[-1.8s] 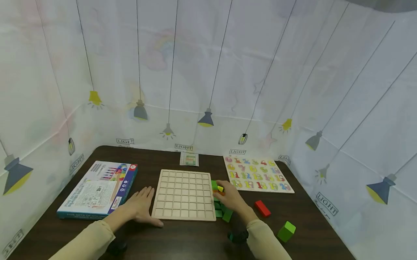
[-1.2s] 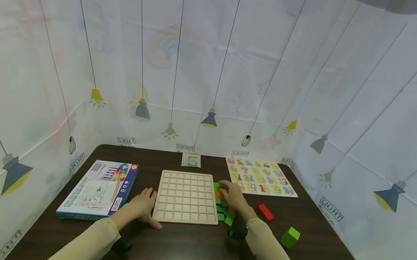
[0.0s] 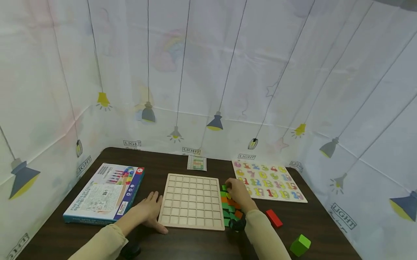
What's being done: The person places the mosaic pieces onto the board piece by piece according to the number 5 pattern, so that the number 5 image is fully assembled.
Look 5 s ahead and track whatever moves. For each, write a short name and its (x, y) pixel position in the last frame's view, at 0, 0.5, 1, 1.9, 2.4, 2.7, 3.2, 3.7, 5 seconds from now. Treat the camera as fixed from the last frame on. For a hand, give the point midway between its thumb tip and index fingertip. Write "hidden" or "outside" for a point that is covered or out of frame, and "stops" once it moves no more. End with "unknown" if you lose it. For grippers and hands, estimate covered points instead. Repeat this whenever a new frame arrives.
light green square tile: (224, 188) (225, 187) (218, 182) (207, 185) stops
right hand: (232, 185) (233, 185) (226, 181) (216, 184) (216, 184) (222, 180) (234, 181) (241, 191) (242, 196)

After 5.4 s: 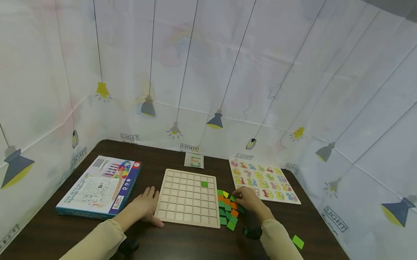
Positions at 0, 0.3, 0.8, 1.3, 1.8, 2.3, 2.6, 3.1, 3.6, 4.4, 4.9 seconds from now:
light green square tile: (233, 199) (231, 196) (230, 195) (227, 189) (219, 186) (208, 183) (204, 182) (199, 182) stops
right hand: (240, 195) (238, 194) (236, 193) (233, 187) (226, 183) (216, 180) (211, 179) (206, 179) (204, 180) (221, 179) (227, 183)

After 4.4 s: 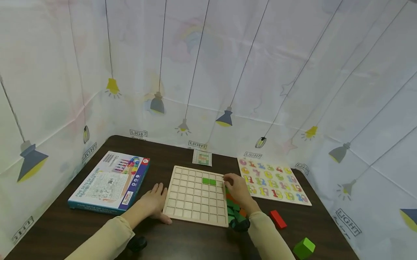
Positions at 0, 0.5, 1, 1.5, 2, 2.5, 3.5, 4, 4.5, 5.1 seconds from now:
light green square tile: (228, 191) (228, 191) (228, 191) (228, 189) (228, 189) (226, 184) (205, 179) (200, 179) stops
right hand: (230, 178) (235, 182) (235, 188) (235, 187) (235, 185) (233, 180) (213, 175) (208, 174) stops

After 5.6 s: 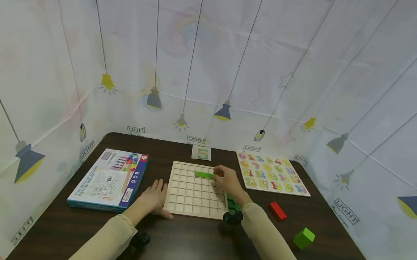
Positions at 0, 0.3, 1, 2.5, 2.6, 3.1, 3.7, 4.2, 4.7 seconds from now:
dark green quarter-circle tile: (249, 201) (249, 201) (249, 201) (249, 201) (249, 201) (249, 198) (249, 197) (237, 189) (224, 183)
right hand: (220, 171) (228, 175) (237, 180) (251, 196) (251, 195) (254, 194) (255, 192) (244, 183) (231, 178)

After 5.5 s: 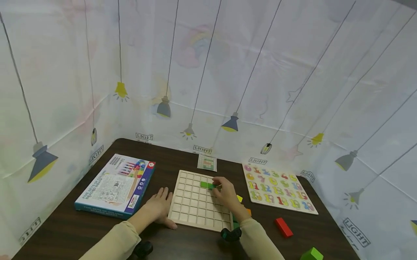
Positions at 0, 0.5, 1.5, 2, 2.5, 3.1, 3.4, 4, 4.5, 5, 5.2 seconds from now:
dark green quarter-circle tile: (211, 186) (205, 183) (196, 182) stops
right hand: (220, 181) (212, 178) (204, 178) (208, 177) (218, 179) (236, 184) (241, 187) (252, 199) (256, 205) (255, 204) (254, 200)

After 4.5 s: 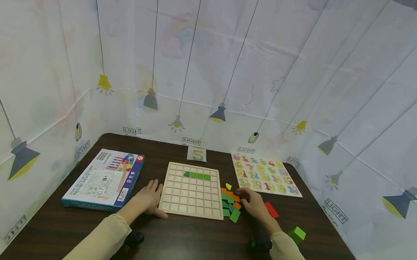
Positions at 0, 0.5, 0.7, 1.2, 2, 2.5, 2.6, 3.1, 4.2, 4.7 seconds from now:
orange square tile: (237, 198) (237, 197) (236, 193) (228, 187) (211, 182) (199, 181) (197, 181) (188, 180) stops
right hand: (245, 192) (243, 192) (242, 188) (235, 183) (219, 177) (207, 176) (205, 176) (196, 175) (201, 175) (213, 179)

